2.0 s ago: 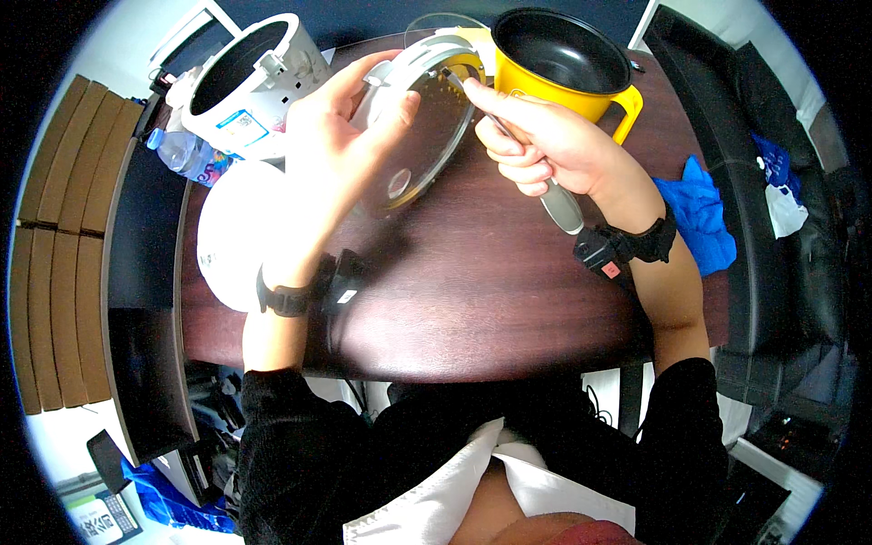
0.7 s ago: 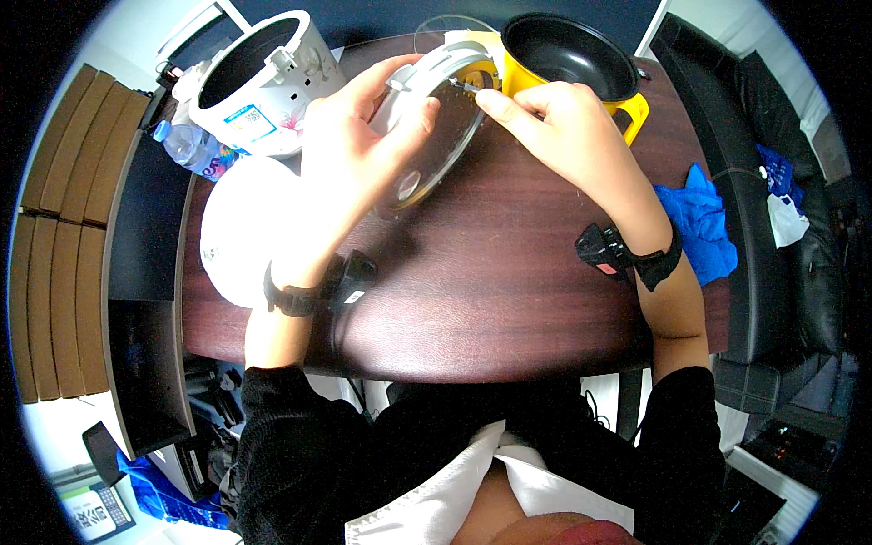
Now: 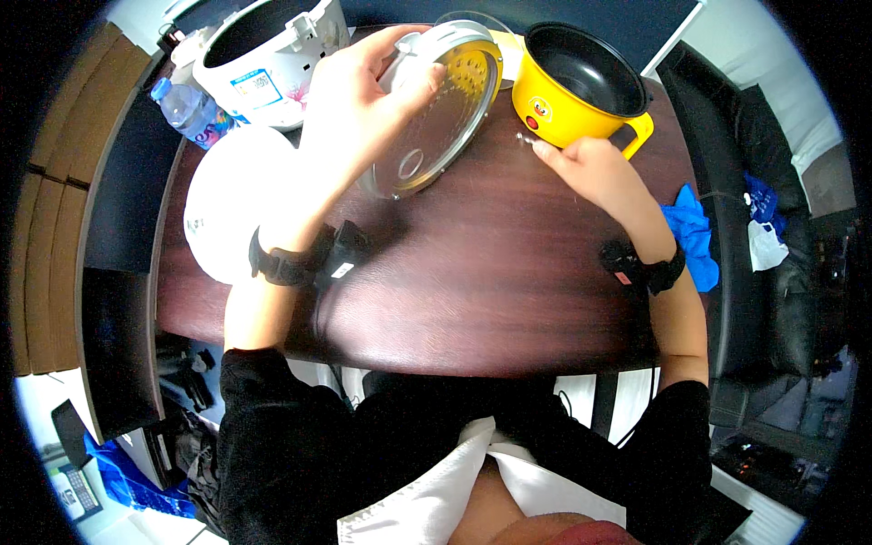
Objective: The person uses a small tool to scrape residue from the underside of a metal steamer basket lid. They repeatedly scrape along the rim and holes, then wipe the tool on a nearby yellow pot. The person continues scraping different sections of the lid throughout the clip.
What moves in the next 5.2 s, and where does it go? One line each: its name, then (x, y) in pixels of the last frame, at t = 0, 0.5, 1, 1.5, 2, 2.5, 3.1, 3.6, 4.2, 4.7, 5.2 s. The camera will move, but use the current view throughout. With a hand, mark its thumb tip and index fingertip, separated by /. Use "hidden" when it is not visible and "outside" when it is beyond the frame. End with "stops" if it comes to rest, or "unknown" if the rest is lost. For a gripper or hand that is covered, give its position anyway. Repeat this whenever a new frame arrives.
round rice cooker lid with metal inner plate: (432, 110) (433, 113) (436, 115) (426, 118) (424, 118) (427, 119) (422, 121) (422, 120) (419, 115) (422, 114) (414, 111)
gray-handled screwdriver: (572, 163) (629, 214) (626, 199) (608, 192) (609, 210) (606, 212) (602, 211) (602, 211) (601, 229) (620, 200) (556, 86)
small silver screw: (520, 136) (587, 182) (585, 163) (568, 151) (569, 153) (566, 160) (562, 168) (517, 151) stops
left hand: (440, 73)/(426, 36) (442, 74)/(428, 34) (448, 76)/(435, 35) (447, 65)/(439, 26) (438, 65)/(433, 28) (446, 67)/(435, 27) (444, 71)/(437, 29) (442, 74)/(432, 30) (438, 61)/(427, 28) (421, 81)/(394, 63) (393, 77)/(379, 58)
right hand: (538, 147)/(575, 175) (601, 190)/(628, 212) (596, 170)/(619, 201) (583, 169)/(585, 189) (582, 175)/(574, 157) (566, 162)/(578, 181) (560, 173)/(558, 177) (564, 176)/(550, 135) (587, 237)/(601, 212) (610, 205)/(612, 195) (557, 80)/(529, 69)

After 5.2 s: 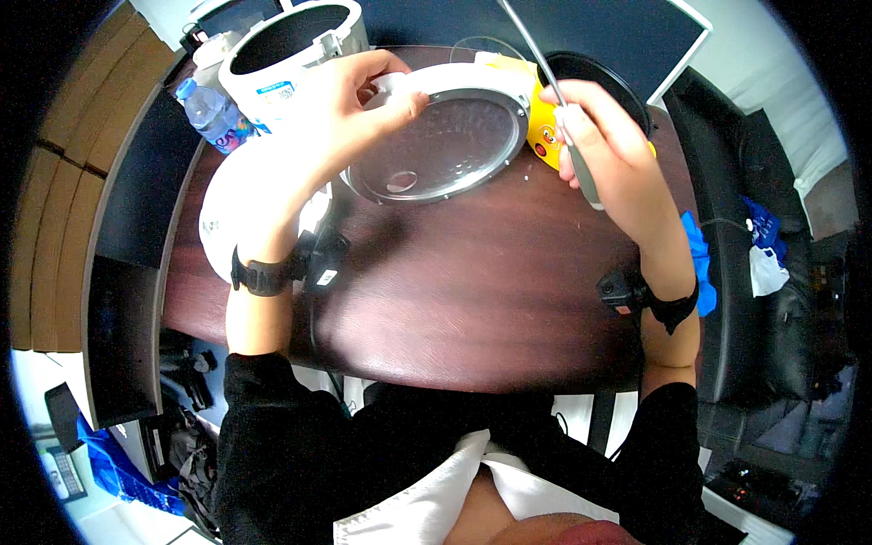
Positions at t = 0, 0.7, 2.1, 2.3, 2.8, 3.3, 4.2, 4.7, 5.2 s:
round rice cooker lid with metal inner plate: (433, 136) (424, 139) (426, 103) (432, 104) (435, 122) (432, 122) (429, 126) (444, 131) (441, 133)
gray-handled screwdriver: (565, 120) (594, 124) (552, 130) (551, 126) (530, 144) (524, 149) (522, 162) stops
left hand: (416, 103)/(404, 83) (413, 113)/(387, 97) (415, 87)/(365, 53) (418, 91)/(391, 60) (403, 124)/(413, 57) (416, 123)/(431, 51) (444, 108)/(448, 50) (459, 117)/(466, 56) (456, 122)/(465, 59)
right hand: (567, 114)/(542, 102) (572, 88)/(566, 110) (522, 93)/(508, 106) (519, 95)/(512, 111) (500, 109)/(488, 131) (485, 110)/(481, 136) (487, 104)/(487, 147) (482, 108)/(486, 149) (481, 110)/(486, 139)

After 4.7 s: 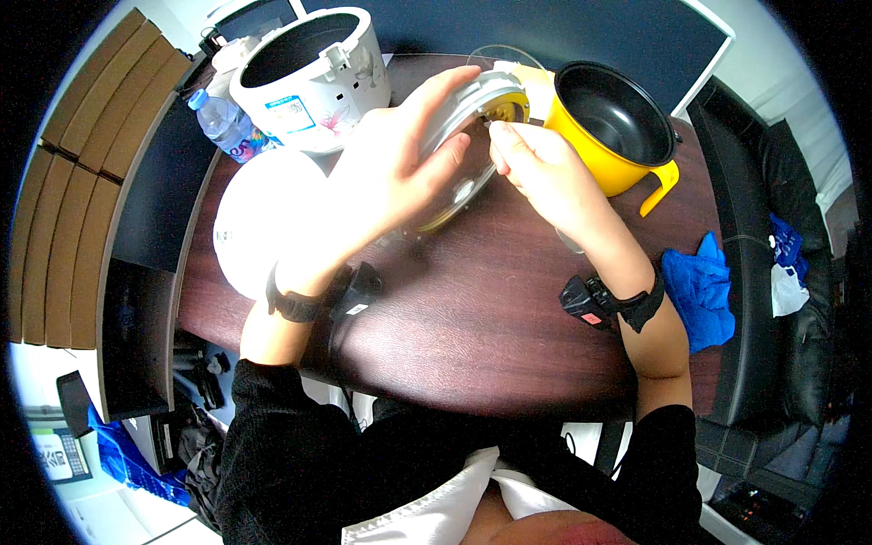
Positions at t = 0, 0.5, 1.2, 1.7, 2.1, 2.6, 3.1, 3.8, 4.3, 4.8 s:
round rice cooker lid with metal inner plate: (450, 153) (446, 155) (448, 154) (440, 162) (443, 168) stops
gray-handled screwdriver: (537, 185) (538, 179) (537, 223) (554, 193) (549, 214) (565, 198) (550, 230) (547, 214) (535, 226) (541, 207)
left hand: (466, 138)/(472, 70) (462, 143)/(470, 74) (465, 154)/(459, 96) (463, 142)/(455, 89) (471, 147)/(462, 93) (472, 144)/(465, 87) (465, 130)/(459, 80) (468, 136)/(465, 83) stops
right hand: (493, 125)/(499, 168) (491, 128)/(498, 158) (503, 132)/(513, 180) (491, 126)/(503, 141) (499, 124)/(523, 171) (498, 127)/(519, 146) (562, 162)/(548, 186) (537, 161)/(544, 219) (525, 160)/(541, 227) (523, 160)/(547, 217)

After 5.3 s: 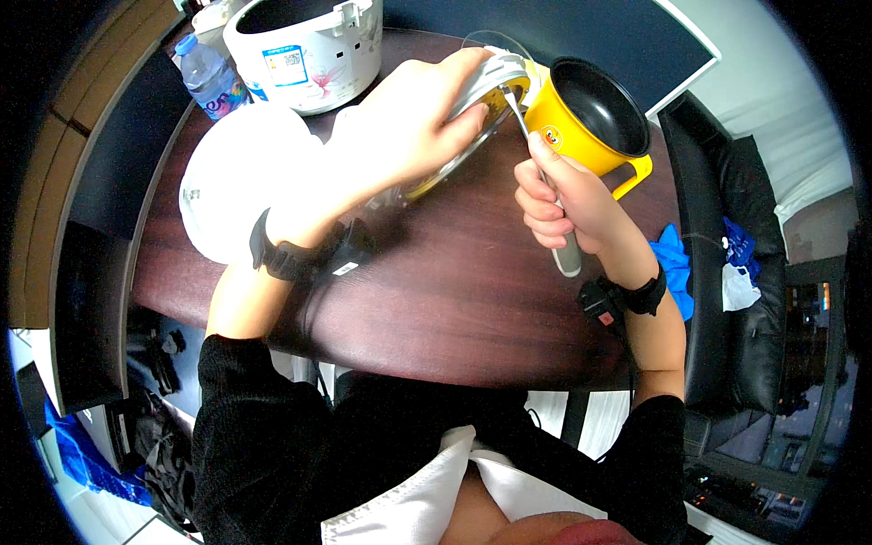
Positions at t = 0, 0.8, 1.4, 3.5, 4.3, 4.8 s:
gray-handled screwdriver: (546, 188) (551, 184) (573, 138) (576, 147) (576, 149) (554, 187)
right hand: (531, 135)/(555, 195) (533, 131)/(556, 194) (536, 122)/(560, 159) (537, 128)/(557, 149) (535, 128)/(561, 154) (543, 126)/(563, 196)

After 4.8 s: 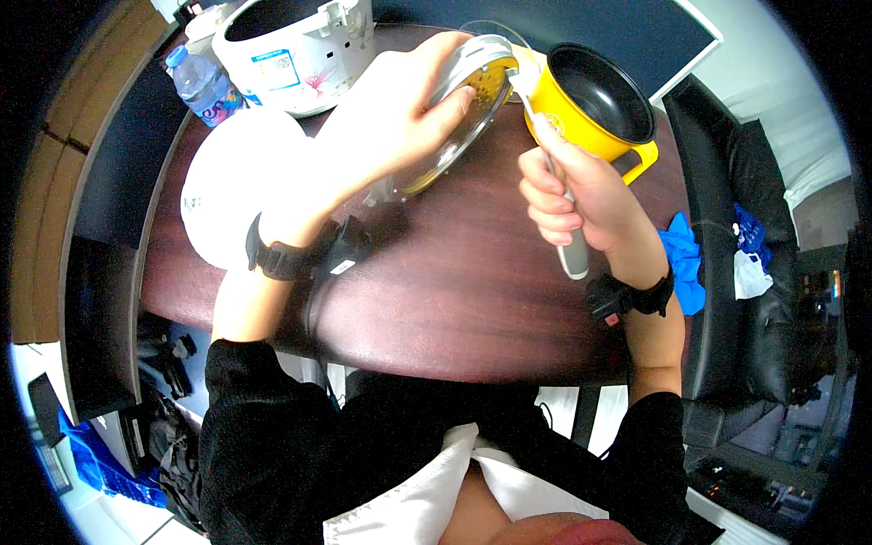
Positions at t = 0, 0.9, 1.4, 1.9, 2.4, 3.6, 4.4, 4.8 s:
round rice cooker lid with metal inner plate: (444, 120) (460, 117) (464, 120) stops
gray-handled screwdriver: (553, 177) (534, 183) (548, 150) (573, 161) (538, 180) (587, 139) (546, 176) (540, 181)
left hand: (475, 90)/(469, 43) (474, 96)/(470, 41) (475, 103)/(475, 43) (477, 95)/(475, 43) (475, 96)/(474, 45) (483, 109)/(482, 53) (479, 99)/(478, 47) (477, 97)/(476, 45)
right hand: (538, 114)/(563, 186) (512, 115)/(540, 186) (512, 122)/(533, 159) (550, 106)/(570, 177) (519, 114)/(545, 187) (546, 123)/(579, 147) (524, 115)/(546, 186) (519, 114)/(540, 188)

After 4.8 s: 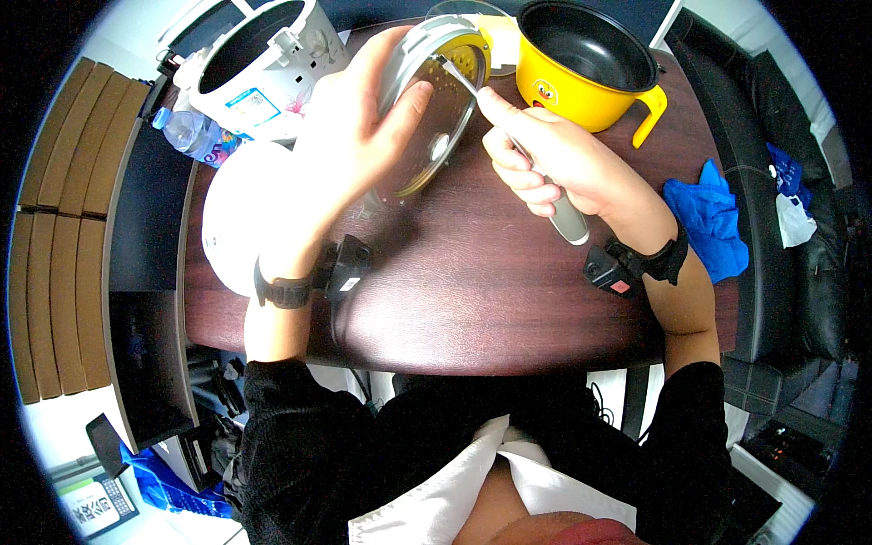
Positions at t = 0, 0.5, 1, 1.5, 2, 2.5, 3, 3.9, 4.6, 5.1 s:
gray-handled screwdriver: (526, 157) (564, 110) (529, 157) (542, 129) (555, 104) (526, 154) (518, 164) (533, 127) (508, 85) (504, 89)
right hand: (485, 90)/(529, 164) (516, 83)/(557, 134) (487, 89)/(534, 160) unknown

